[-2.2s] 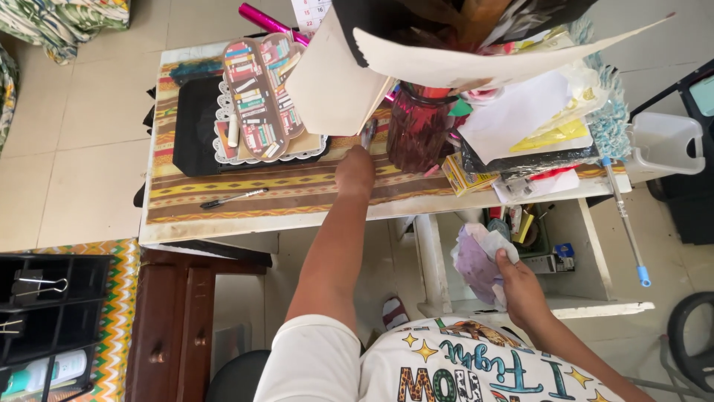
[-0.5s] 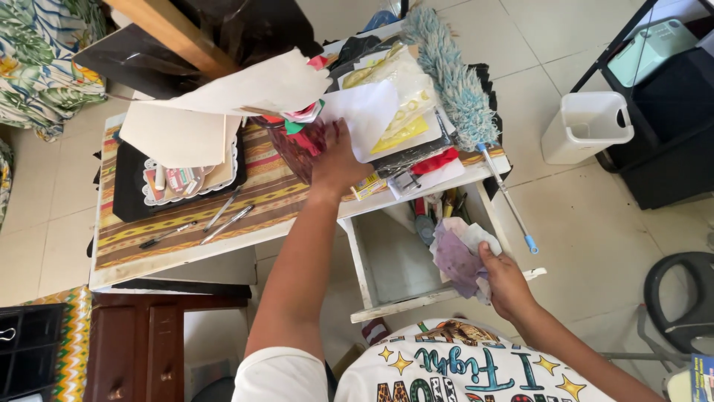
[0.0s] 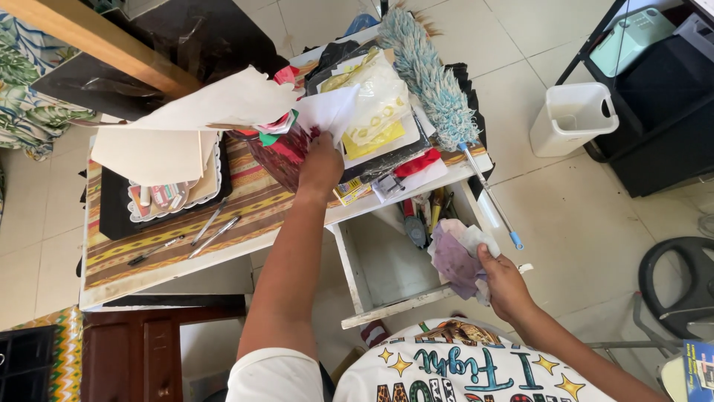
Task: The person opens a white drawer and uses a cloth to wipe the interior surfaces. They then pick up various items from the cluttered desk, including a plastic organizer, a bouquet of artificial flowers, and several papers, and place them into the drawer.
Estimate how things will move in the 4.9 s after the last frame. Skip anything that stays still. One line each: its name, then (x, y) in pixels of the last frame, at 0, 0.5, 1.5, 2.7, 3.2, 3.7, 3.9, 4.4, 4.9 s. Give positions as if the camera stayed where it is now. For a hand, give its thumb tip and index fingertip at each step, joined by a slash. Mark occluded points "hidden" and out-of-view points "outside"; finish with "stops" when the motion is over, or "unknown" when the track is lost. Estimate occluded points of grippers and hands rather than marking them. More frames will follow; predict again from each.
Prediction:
purple and white cloth: (460, 258) (461, 257) (481, 228) (562, 232) (577, 216) (586, 239) (624, 257) (600, 282) (559, 250)
white paper sheet: (330, 114) (374, 127) (411, 149) (531, 223) (546, 255) (550, 277) (540, 229) (517, 113) hidden
clear plastic bag with white and gold doilies: (377, 98) (377, 98) (377, 98) (377, 98) (377, 98) (377, 98) (377, 98) (377, 98) (348, 105)
left hand: (334, 151)/(329, 138) (358, 169)/(351, 134) (398, 188)/(405, 178) (506, 195)/(541, 209) (547, 243)/(543, 218) (560, 242)/(560, 259) (542, 240)/(533, 264) (589, 196)/(563, 132) (383, 121)/(366, 89)
right hand: (485, 246)/(469, 250) (486, 245)/(470, 248) (516, 221)/(494, 225) (551, 241)/(560, 227) (589, 236)/(587, 226) (612, 239)/(606, 232) (631, 254)/(642, 249) (598, 288)/(611, 275) (560, 256)/(567, 235)

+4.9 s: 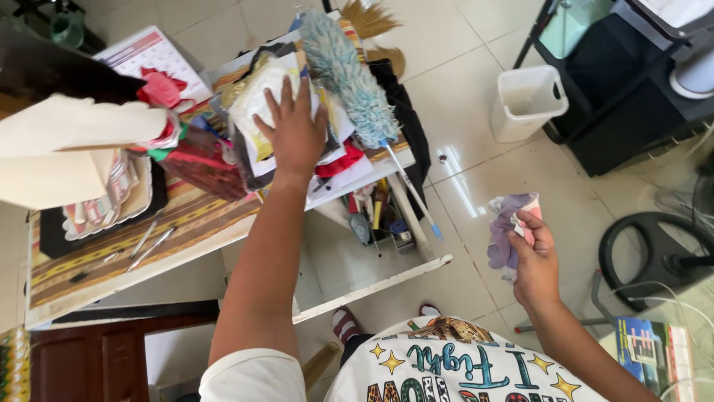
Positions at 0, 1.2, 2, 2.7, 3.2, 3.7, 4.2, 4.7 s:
purple and white cloth: (510, 230) (459, 141) (499, 155) (414, 218) (414, 218) (415, 218) (415, 225) (418, 228)
clear plastic bag with white and gold doilies: (266, 98) (335, 98) (355, 204) (361, 243) (355, 249) stops
yellow handwritten note: (261, 145) (261, 145) (261, 145) (261, 145) (261, 145) (283, 96) (286, 101) (287, 118)
left hand: (325, 111)/(304, 80) (346, 128)/(341, 129) (340, 211)/(335, 201) (348, 251)/(332, 231) (278, 146)/(276, 148) (289, 127)/(275, 124) (292, 128)/(275, 131) (294, 134)/(290, 127)
right hand: (510, 235)/(517, 215) (439, 201)/(437, 171) (545, 143)/(506, 122) (421, 216)/(420, 205) (418, 218)/(418, 208) (419, 217)/(417, 206) (420, 224)/(416, 212) (424, 225)/(421, 215)

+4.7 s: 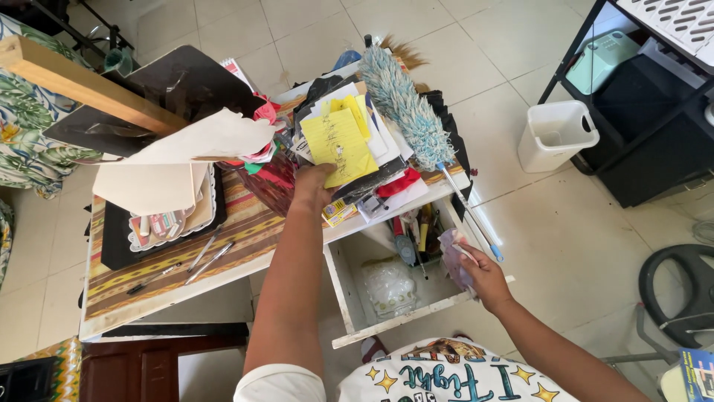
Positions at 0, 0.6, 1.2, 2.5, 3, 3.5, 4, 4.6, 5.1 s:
purple and white cloth: (455, 259) (477, 247) (602, 177) (475, 241) (425, 246) (429, 242) (425, 241) (427, 246) (474, 146)
yellow handwritten note: (338, 146) (344, 143) (519, 195) (413, 225) (371, 252) (389, 278) (362, 256) (369, 264) (369, 264)
folded yellow paper: (353, 109) (353, 109) (353, 109) (353, 109) (353, 109) (353, 109) (353, 109) (338, 105) (418, 116)
left hand: (334, 164)/(329, 157) (336, 164)/(334, 156) (490, 213)/(492, 200) (393, 235)/(399, 225) (361, 263)/(359, 256) (385, 288)/(388, 287) (381, 247)/(362, 240) (344, 120)/(319, 118) (406, 141)/(401, 135)
right hand: (462, 256)/(457, 246) (502, 237)/(492, 232) (596, 197)/(588, 189) (482, 226)/(475, 226) (426, 254)/(426, 244) (431, 252)/(431, 242) (428, 252)/(426, 241) (428, 255)/(427, 241) (459, 192)/(456, 172)

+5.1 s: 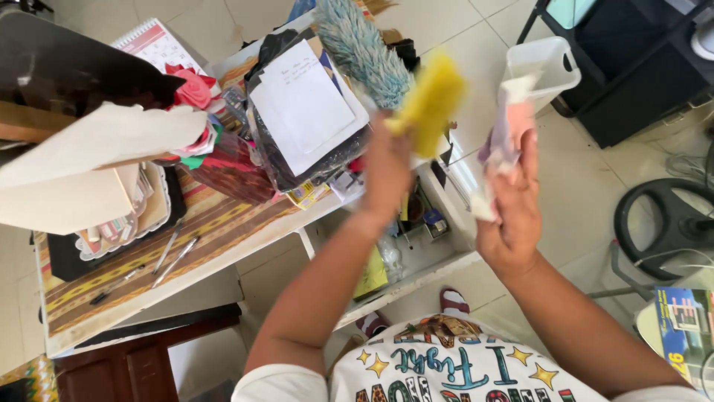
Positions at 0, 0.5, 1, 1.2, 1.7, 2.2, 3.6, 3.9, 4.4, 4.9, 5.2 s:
purple and white cloth: (505, 140) (520, 183) (427, 222) (427, 226) (423, 224) (421, 227) (561, 172) (551, 163) (618, 202) (648, 162) (547, 248)
folded yellow paper: (431, 103) (450, 191) (380, 251) (375, 256) (362, 272) stops
stack of white papers with brown envelope: (306, 106) (306, 106) (306, 106) (306, 106) (306, 106) (314, 109) (522, 184) (512, 185) (547, 127) (579, 145) (599, 100)
left hand: (408, 129)/(402, 122) (416, 189)/(410, 178) (361, 245)/(358, 238) (361, 253)/(352, 242) (324, 156)/(298, 152) (328, 138)/(263, 128) (473, 199)/(469, 173) (475, 178)/(476, 160) (512, 136)/(511, 121) (541, 155)/(540, 139) (550, 119)/(553, 102)
right hand: (483, 200)/(483, 177) (536, 195)/(544, 175) (442, 238)/(433, 218) (442, 241)/(432, 223) (437, 242)/(429, 222) (433, 244)/(427, 225) (535, 181)/(536, 162) (532, 177)/(531, 164) (603, 204)/(610, 188) (607, 205)/(630, 173) (577, 228)/(574, 211)

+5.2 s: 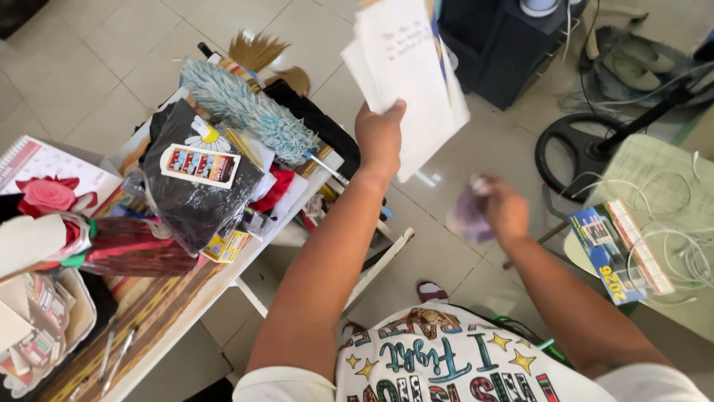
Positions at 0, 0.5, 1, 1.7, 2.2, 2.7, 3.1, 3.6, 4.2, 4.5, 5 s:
purple and white cloth: (472, 212) (540, 77) hidden hidden hidden hidden (269, 125) (435, 78) (378, 219) stops
stack of white papers with brown envelope: (409, 78) (446, 139) (457, 156) (398, 129) (259, 153) (188, 180) (207, 195) (367, 178) (311, 268) (311, 274) (325, 262)
colorful printed bookmark card: (200, 165) (200, 165) (200, 165) (200, 165) (175, 189) hidden hidden hidden hidden (287, 266) hidden
left hand: (405, 104)/(403, 89) (437, 156)/(437, 141) (417, 172)/(426, 145) (231, 157)/(198, 169) (237, 187)/(189, 193) (217, 209)/(231, 190) (237, 214)/(235, 197) (359, 198)/(363, 177) (323, 284)/(313, 270) (323, 291)/(310, 283) (340, 287)/(308, 273)
right hand: (487, 184)/(478, 170) (516, 107)/(512, 91) (490, 132)/(467, 129) (407, 140)/(403, 119) (303, 151)/(289, 122) (225, 171)/(221, 129) (257, 144)/(258, 124) (474, 70)/(439, 59) (389, 197)/(392, 198) (382, 222)/(393, 215) (385, 220)/(396, 214)

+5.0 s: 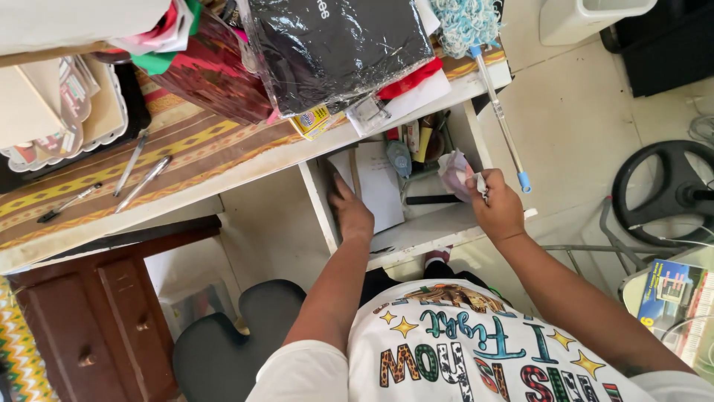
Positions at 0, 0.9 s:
purple and white cloth: (459, 175) (464, 162)
left hand: (360, 210)/(333, 179) (399, 192)/(399, 190)

